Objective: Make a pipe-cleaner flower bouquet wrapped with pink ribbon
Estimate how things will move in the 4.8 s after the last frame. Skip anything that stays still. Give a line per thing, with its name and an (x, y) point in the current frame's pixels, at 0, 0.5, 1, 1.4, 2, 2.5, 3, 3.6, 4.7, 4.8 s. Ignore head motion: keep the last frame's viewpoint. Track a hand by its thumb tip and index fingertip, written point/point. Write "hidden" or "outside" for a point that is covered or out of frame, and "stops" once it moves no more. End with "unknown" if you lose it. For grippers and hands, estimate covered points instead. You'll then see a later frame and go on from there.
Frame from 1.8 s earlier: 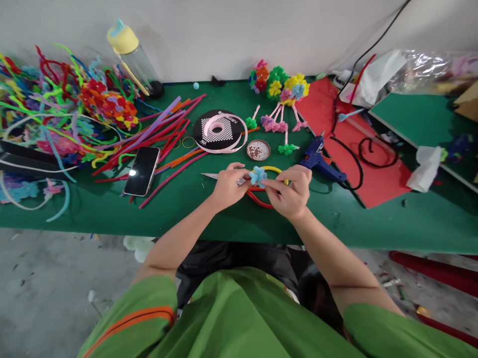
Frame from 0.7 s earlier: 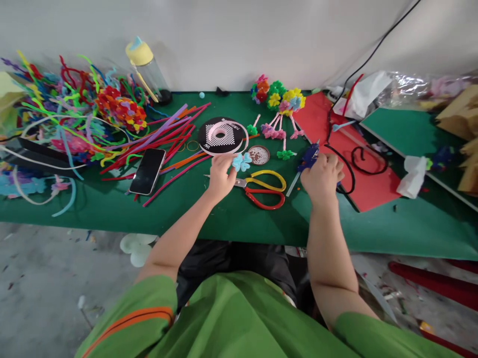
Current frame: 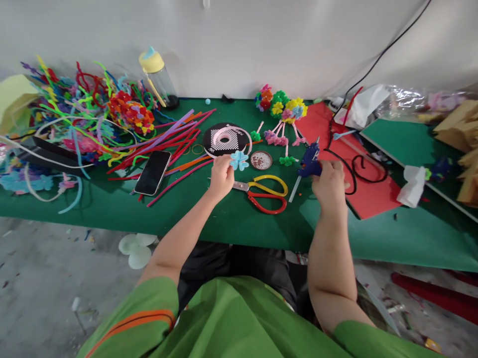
blue hot glue gun: (310, 162) (297, 161) (285, 167) (280, 174) stops
left hand: (233, 161)/(240, 164) (228, 161)/(233, 157) (228, 159)/(230, 154) (232, 157)/(231, 156) stops
right hand: (312, 176)/(316, 161) (288, 170)/(283, 165) (289, 182)/(274, 177) (285, 191)/(274, 183) (285, 192)/(273, 181) (284, 192)/(273, 181) (285, 191)/(275, 182) stops

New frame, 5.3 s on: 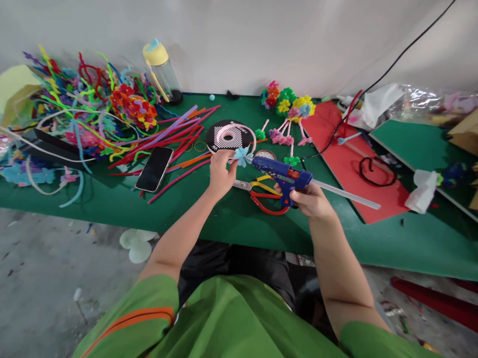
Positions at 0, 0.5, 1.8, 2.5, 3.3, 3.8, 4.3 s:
blue hot glue gun: (284, 176) (284, 177) (285, 176) (285, 175) (285, 178) (290, 175) (314, 151)
right hand: (289, 192)/(281, 185) (289, 193)/(280, 185) (290, 193)/(280, 182) (291, 193)/(282, 186) (290, 195)/(280, 185) (294, 192)/(283, 184) (303, 167)/(307, 157)

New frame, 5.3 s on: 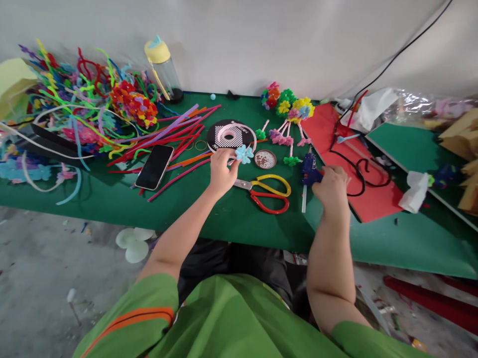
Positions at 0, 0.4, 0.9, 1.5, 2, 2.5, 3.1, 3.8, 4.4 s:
left hand: (240, 156)/(237, 158) (239, 157)/(239, 158) (239, 157)/(239, 158) (239, 157)/(239, 157) (239, 157)/(239, 157) (242, 159)/(241, 159) (249, 163)/(246, 161) stops
right hand: (318, 181)/(319, 168) (294, 172)/(291, 168) (269, 162)/(264, 162) (266, 160)/(261, 162) (264, 160)/(261, 162) (258, 151)/(254, 155) (254, 155)/(252, 159) (260, 151)/(252, 154) (264, 154)/(250, 158)

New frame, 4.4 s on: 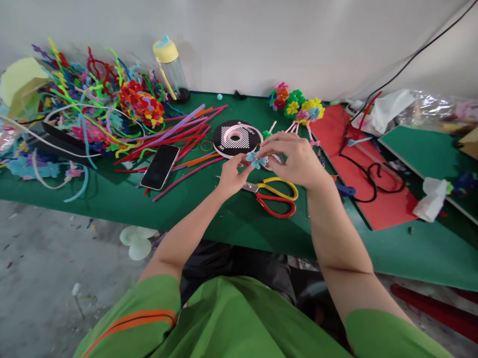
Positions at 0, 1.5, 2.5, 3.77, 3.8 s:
right hand: (273, 157)/(258, 161) (273, 157)/(259, 161) (260, 162)/(263, 168) (268, 150)/(265, 152) (271, 147)/(267, 149)

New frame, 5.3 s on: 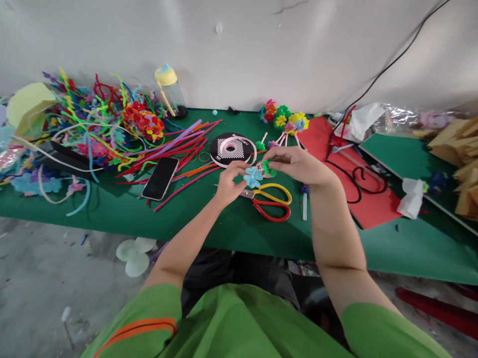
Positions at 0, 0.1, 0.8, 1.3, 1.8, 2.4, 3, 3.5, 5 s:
light blue pipe-cleaner flower: (253, 177) (253, 177) (248, 176) (247, 173) (246, 172) (246, 171) (235, 166) (230, 164) (234, 170)
green pipe-cleaner flower with pink stem: (267, 169) (265, 170) (260, 172) (257, 171) (258, 169) (258, 169) (244, 158) (239, 158) (241, 162)
green pipe-cleaner flower with pink stem: (261, 145) (261, 145) (261, 145) (261, 145) (261, 145) (261, 145) (254, 174) (244, 169) (249, 172)
left hand: (253, 177)/(250, 178) (253, 176)/(250, 179) (248, 175)/(249, 174) (243, 173)/(243, 176) (242, 173)/(243, 174) (243, 171)/(245, 175) (239, 165)/(239, 170) (238, 165)/(237, 166) (244, 175)/(243, 179)
right hand: (265, 165)/(260, 163) (264, 166)/(258, 165) (257, 166)/(253, 164) (260, 163)/(254, 162) (280, 152)/(272, 151) (265, 142)/(261, 141) (260, 169)/(257, 163) (246, 164)/(252, 160) (249, 155)/(252, 152)

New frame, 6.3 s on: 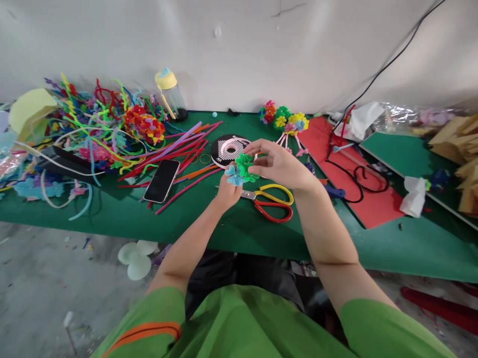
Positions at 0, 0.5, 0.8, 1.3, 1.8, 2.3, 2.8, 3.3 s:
light blue pipe-cleaner flower: (235, 176) (238, 177) (236, 176) (239, 178) (242, 181) stops
left hand: (242, 175)/(246, 174) (243, 176)/(248, 173) (240, 178)/(248, 171) (240, 179)/(246, 174) (249, 181)/(248, 179) (246, 181)/(249, 176) (245, 182)/(250, 174) (250, 184)/(252, 177)
right hand: (247, 169)/(245, 155) (250, 172)/(250, 167) (252, 170)/(252, 163) (254, 170)/(248, 156) (257, 174)/(236, 165) (251, 174)/(241, 167) (250, 187)/(229, 181) (251, 180)/(235, 181)

